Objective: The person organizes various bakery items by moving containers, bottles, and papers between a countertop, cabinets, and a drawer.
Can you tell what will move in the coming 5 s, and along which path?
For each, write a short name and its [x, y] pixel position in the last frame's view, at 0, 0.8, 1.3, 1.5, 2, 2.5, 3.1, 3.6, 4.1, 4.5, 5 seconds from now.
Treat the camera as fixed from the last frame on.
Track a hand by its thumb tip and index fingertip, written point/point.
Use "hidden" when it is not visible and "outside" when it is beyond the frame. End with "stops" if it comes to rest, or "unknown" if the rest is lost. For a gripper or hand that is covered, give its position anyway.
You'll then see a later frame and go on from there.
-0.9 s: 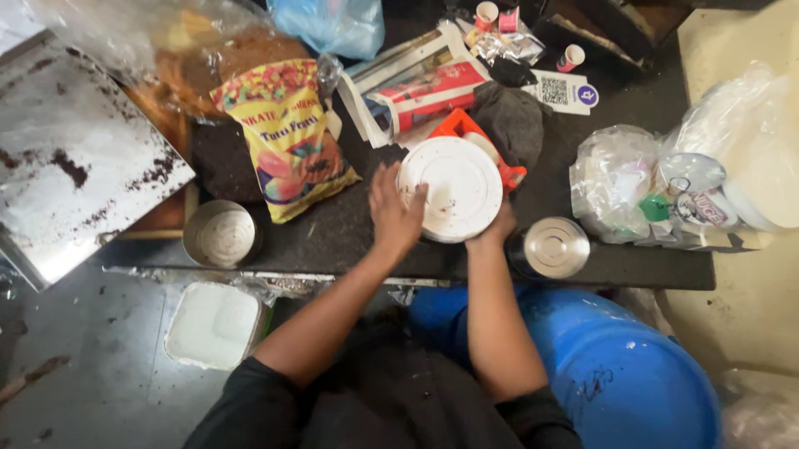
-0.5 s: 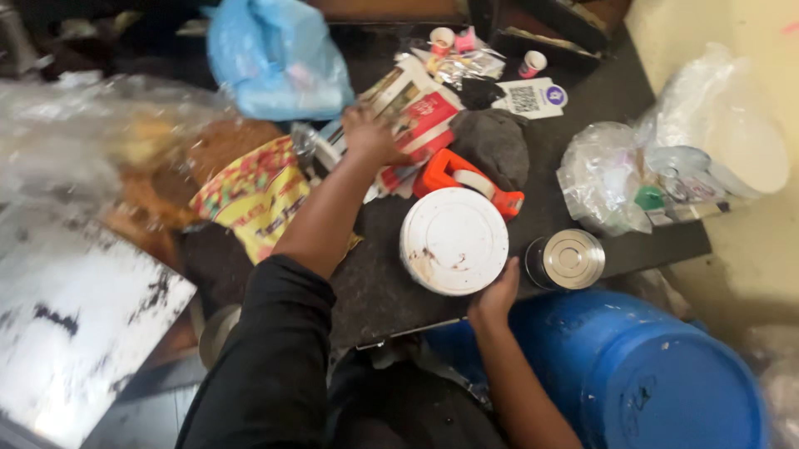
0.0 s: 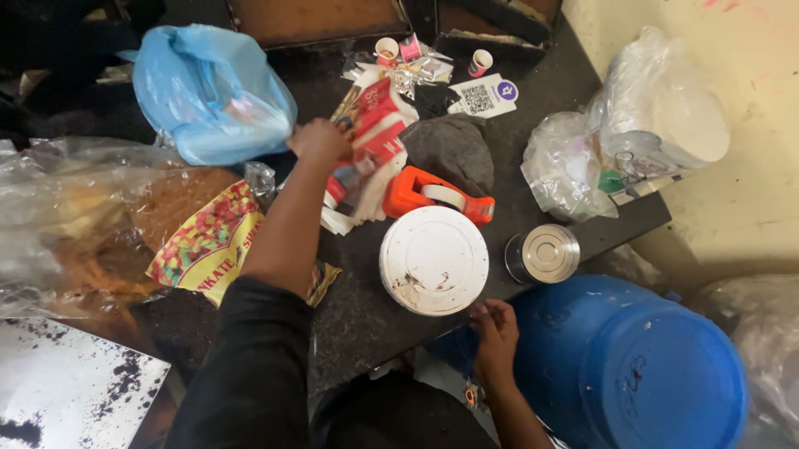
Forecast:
red and white newspaper bundle: [366, 147] [383, 219] outside outside outside outside outside outside outside outside outside
white-edged drawer: hidden hidden [162, 446] [162, 446] [162, 446] [162, 446] [144, 448] outside outside outside outside
left hand: [344, 156]/[326, 136] [335, 291]/[313, 247] outside outside outside outside [115, 439]/[151, 435] outside outside outside outside
right hand: [482, 310]/[485, 303] [490, 267]/[439, 201] outside outside outside outside outside outside outside outside outside

